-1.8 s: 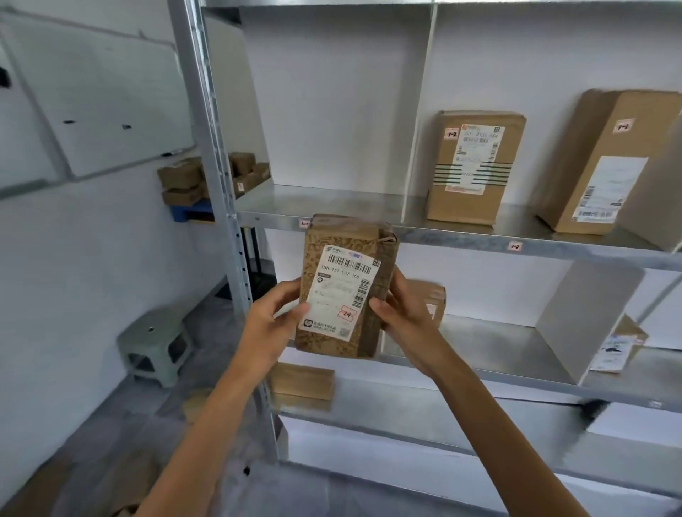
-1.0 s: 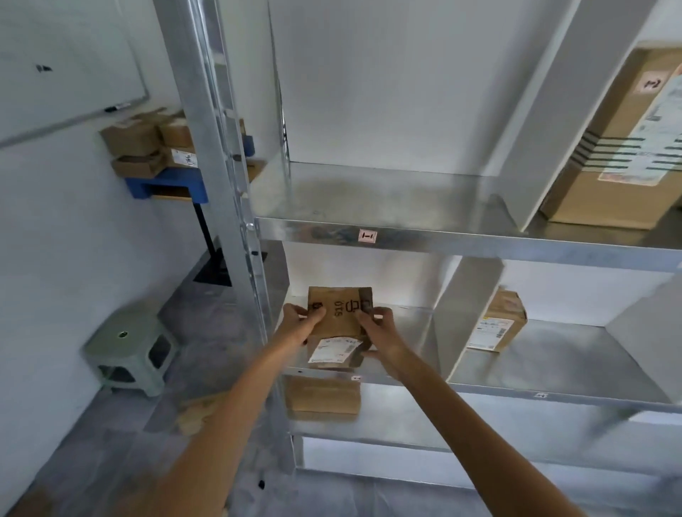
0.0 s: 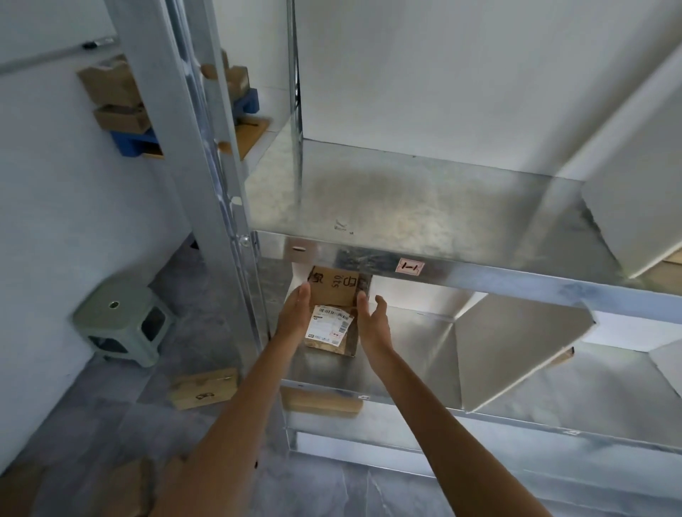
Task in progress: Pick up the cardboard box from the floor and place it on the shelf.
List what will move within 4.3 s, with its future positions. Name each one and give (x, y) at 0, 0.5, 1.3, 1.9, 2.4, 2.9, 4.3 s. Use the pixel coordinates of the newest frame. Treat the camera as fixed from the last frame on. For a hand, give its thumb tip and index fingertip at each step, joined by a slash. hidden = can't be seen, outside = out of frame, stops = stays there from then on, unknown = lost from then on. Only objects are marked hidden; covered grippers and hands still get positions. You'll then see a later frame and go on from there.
left hand: (308, 281)/(318, 290) outside outside outside outside outside unknown
right hand: (360, 293)/(374, 294) (320, 478)/(314, 469) outside outside outside (5, 471)/(21, 434) unknown

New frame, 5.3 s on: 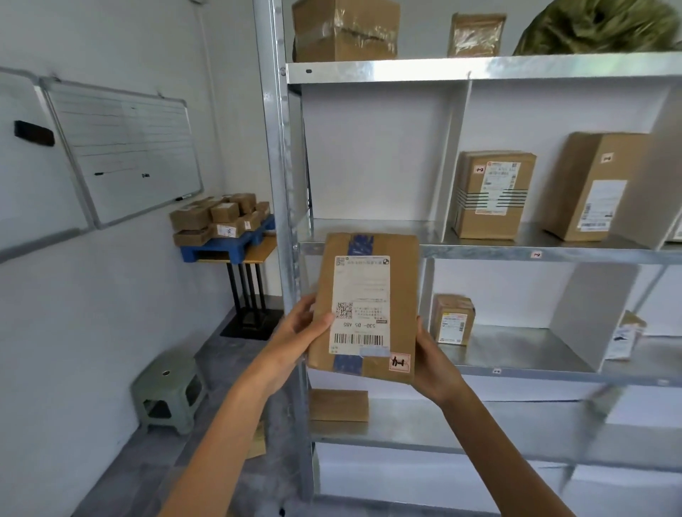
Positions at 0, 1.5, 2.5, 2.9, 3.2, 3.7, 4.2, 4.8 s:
cardboard box with blue tape: (365, 307) outside outside outside outside outside outside outside
left hand: (336, 318)/(330, 295) outside outside outside outside outside outside outside
right hand: (412, 318)/(389, 310) outside outside outside outside outside outside outside

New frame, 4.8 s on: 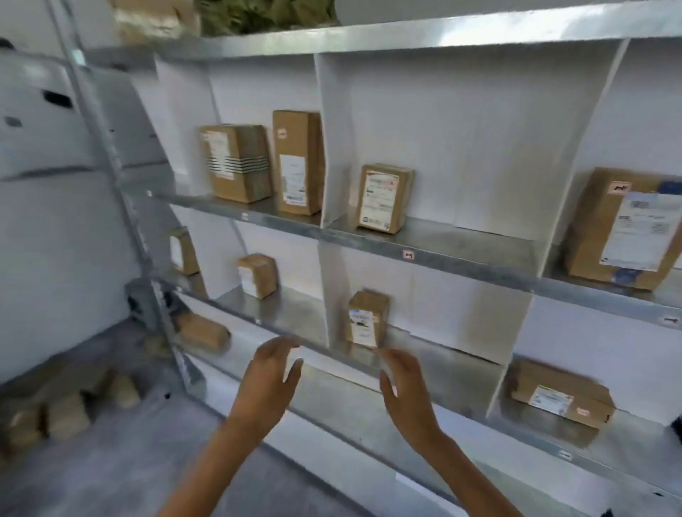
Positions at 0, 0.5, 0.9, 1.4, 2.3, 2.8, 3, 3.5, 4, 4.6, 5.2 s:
small cardboard box with handwritten label: hidden outside outside outside outside outside outside outside outside (91, 309) (266, 471)
left hand: (298, 357)/(300, 341) outside outside outside outside outside outside outside outside (109, 317)/(110, 310) (286, 453)/(285, 444)
right hand: (383, 372)/(377, 351) (126, 506)/(108, 513) (65, 467)/(52, 476) (41, 431)/(31, 440) outside outside outside outside outside (105, 346)/(109, 333) outside

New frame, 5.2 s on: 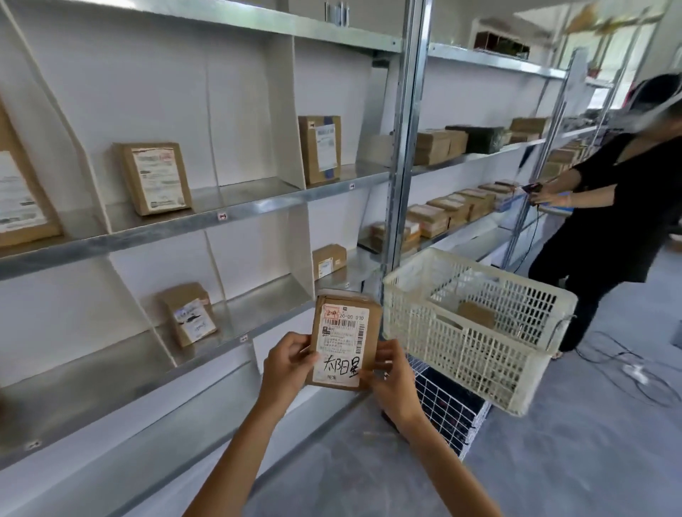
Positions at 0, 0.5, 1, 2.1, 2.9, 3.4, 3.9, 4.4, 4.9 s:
small cardboard box with handwritten label: (343, 341) (382, 252) (389, 232) (369, 218) (374, 225) hidden hidden hidden hidden
left hand: (318, 354)/(314, 349) (366, 271)/(362, 262) (369, 238)/(373, 246) (354, 235)/(354, 240) (317, 345)/(317, 352) outside outside unknown
right hand: (362, 375)/(371, 354) (405, 249)/(395, 265) (402, 220)/(394, 241) (368, 229)/(368, 233) (338, 312)/(335, 318) (355, 474)/(362, 477) outside outside unknown

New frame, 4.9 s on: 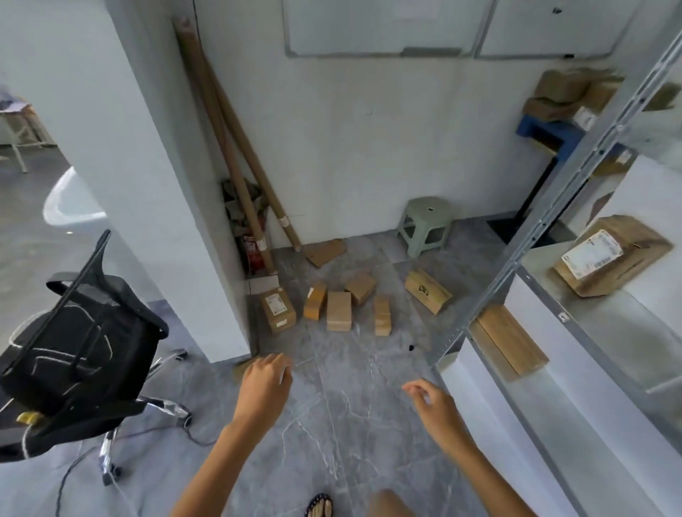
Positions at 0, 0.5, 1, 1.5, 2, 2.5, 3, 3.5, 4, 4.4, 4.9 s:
tan cardboard box with clear tape: (339, 310) (339, 310) (339, 310) (338, 310) (345, 272) (381, 126) (418, 56) (461, 45) (457, 61) (467, 52) (471, 105)
left hand: (282, 369)/(289, 370) (302, 267)/(310, 271) (318, 259)/(318, 262) (328, 311)/(326, 310) (334, 278)/(335, 273) (357, 123)/(356, 119) (402, 38)/(409, 44) (432, 21)/(443, 9) (430, 44)/(438, 34) (448, 53)/(440, 41) (449, 73)/(470, 69)
right hand: (413, 390)/(404, 391) (394, 306)/(386, 307) (367, 273)/(364, 275) (344, 311)/(351, 310) (351, 257)/(356, 265) (389, 121)/(397, 121) (429, 55)/(446, 50) (466, 36)/(469, 52) (479, 56)/(468, 64) (460, 60)/(483, 67) (500, 75)/(528, 72)

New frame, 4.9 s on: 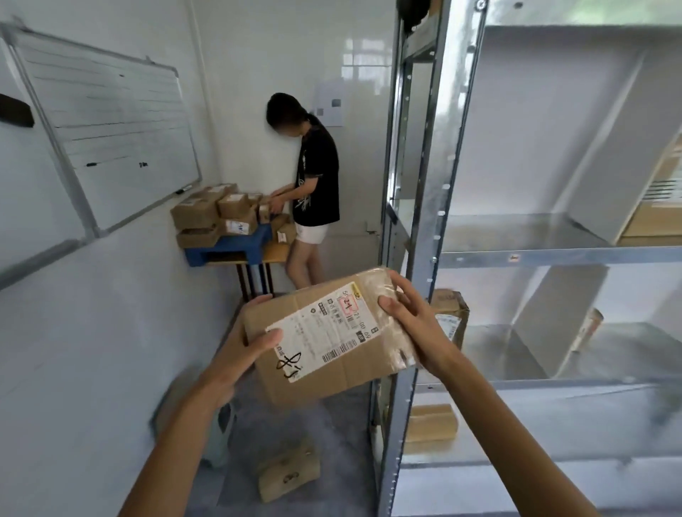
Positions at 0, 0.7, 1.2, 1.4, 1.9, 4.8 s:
tan cardboard box with clear tape: (328, 337) (547, 383) (605, 368) (567, 337) (523, 333) hidden
left hand: (287, 336)/(273, 299) (502, 357)/(508, 365) (552, 319)/(555, 356) (530, 310)/(537, 340) (519, 308)/(498, 328) outside
right hand: (377, 300)/(379, 273) (569, 389)/(572, 355) (647, 338)/(624, 337) (603, 320)/(593, 325) (538, 322)/(538, 327) outside

